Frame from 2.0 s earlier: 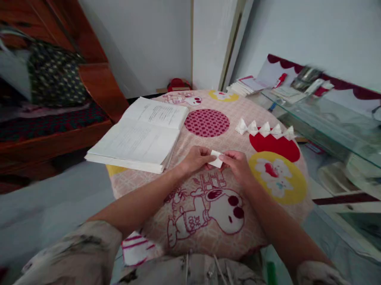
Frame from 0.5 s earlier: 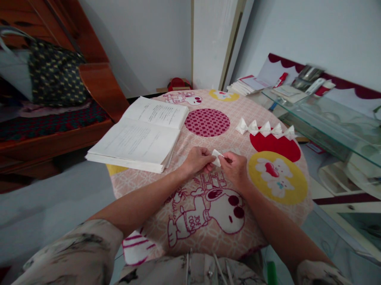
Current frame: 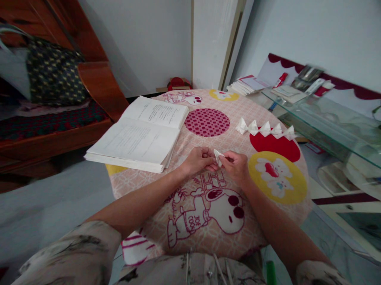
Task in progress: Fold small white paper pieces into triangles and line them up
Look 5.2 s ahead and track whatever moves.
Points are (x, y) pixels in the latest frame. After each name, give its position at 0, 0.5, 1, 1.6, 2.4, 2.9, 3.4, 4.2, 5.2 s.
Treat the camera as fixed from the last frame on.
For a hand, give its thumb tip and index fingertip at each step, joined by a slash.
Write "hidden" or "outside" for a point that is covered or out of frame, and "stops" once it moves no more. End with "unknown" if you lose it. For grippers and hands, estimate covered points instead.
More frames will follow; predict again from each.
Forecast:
left hand: (219, 161)/(215, 160) (222, 164)/(218, 161) (217, 154)/(213, 156) (216, 154)/(212, 157) (216, 158)/(209, 157) (216, 157)/(210, 158) (216, 154)/(212, 157) (214, 153)/(210, 157) (217, 153)/(212, 156)

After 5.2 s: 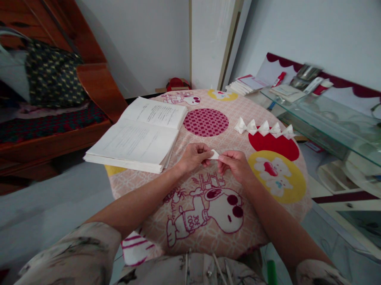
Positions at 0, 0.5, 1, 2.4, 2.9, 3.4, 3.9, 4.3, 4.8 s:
small folded white paper: (214, 155) (214, 155) (213, 156) (216, 163) stops
left hand: (216, 153)/(210, 156) (214, 152)/(209, 156) (213, 153)/(209, 157) (220, 158)/(215, 157) (217, 151)/(213, 154) (215, 160)/(212, 159) (215, 163)/(213, 162) (213, 160)/(211, 161) (217, 165)/(211, 167)

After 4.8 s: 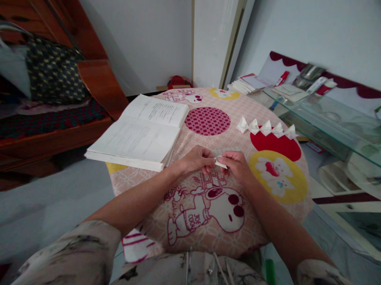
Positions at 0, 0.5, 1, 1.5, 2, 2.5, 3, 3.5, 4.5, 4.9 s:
left hand: (218, 164)/(212, 166) (219, 164)/(210, 167) (217, 169)/(213, 170) (219, 169)/(212, 170) (220, 166)/(214, 168) (219, 156)/(213, 163) (217, 155)/(216, 157) (217, 155)/(215, 152) (216, 158)/(217, 158) (209, 162)/(214, 159)
right hand: (217, 159)/(220, 166) (218, 160)/(220, 166) (217, 160)/(221, 168) (216, 165)/(219, 169) (217, 165)/(220, 169) (218, 158)/(219, 160) (221, 159)/(219, 156) (220, 161)/(219, 156) (221, 157)/(217, 146) (218, 162)/(216, 158)

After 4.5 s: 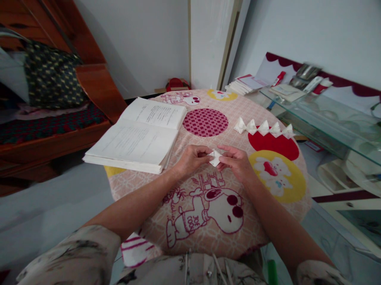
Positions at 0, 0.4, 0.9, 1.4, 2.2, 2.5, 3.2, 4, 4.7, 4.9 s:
small folded white paper: (215, 158) (212, 161) (212, 162) (212, 163) (213, 161) (212, 161) (211, 162) (209, 162) stops
left hand: (214, 159)/(215, 159) (208, 163)/(213, 160) (210, 158)/(211, 158) (209, 157)/(212, 158) (206, 159)/(208, 160) (203, 159)/(203, 160) (201, 161)/(203, 163) (200, 161)/(201, 163) (204, 157)/(205, 159) (201, 158)/(205, 158)
right hand: (219, 158)/(216, 147) (217, 163)/(215, 159) (215, 158)/(211, 157) (216, 158)/(214, 159) (221, 161)/(220, 161) (225, 162)/(225, 164) (220, 162)/(213, 161) (216, 162)/(211, 163) (210, 163)/(207, 166) (209, 163)/(207, 166)

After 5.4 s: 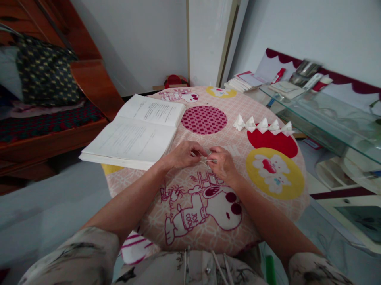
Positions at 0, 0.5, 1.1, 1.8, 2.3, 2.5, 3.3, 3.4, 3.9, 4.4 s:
small folded white paper: (205, 160) (205, 161) (205, 161) (204, 160) (205, 160) (205, 160) (213, 160) stops
left hand: (197, 159)/(207, 157) (199, 162)/(208, 157) (201, 157)/(206, 161) (200, 157)/(206, 164) (201, 160)/(199, 164) (201, 159)/(199, 163) (205, 160)/(205, 159) stops
right hand: (208, 161)/(206, 164) (210, 161)/(206, 164) (210, 161)/(205, 163) (210, 160)/(206, 163) (210, 160)/(207, 163) (210, 160)/(207, 163) (210, 163)/(207, 159) (214, 164)/(209, 158) (219, 163)/(214, 152) (222, 158)/(227, 167)

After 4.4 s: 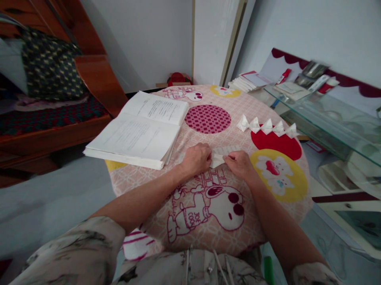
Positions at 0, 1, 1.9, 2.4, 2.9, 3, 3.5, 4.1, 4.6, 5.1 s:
left hand: (208, 158)/(208, 160) (209, 158)/(209, 160) (209, 158)/(209, 158) (209, 159)/(208, 160) (210, 161)/(212, 158) (211, 163)/(216, 156) (201, 138)/(205, 146) (206, 156)/(207, 154) (205, 157)/(212, 154) (205, 157)/(214, 156)
right hand: (225, 158)/(230, 167) (225, 152)/(228, 166) (225, 160)/(229, 169) (226, 160)/(228, 166) (221, 158)/(232, 166) (223, 154)/(233, 164) (224, 161)/(221, 159) (225, 163)/(222, 165) stops

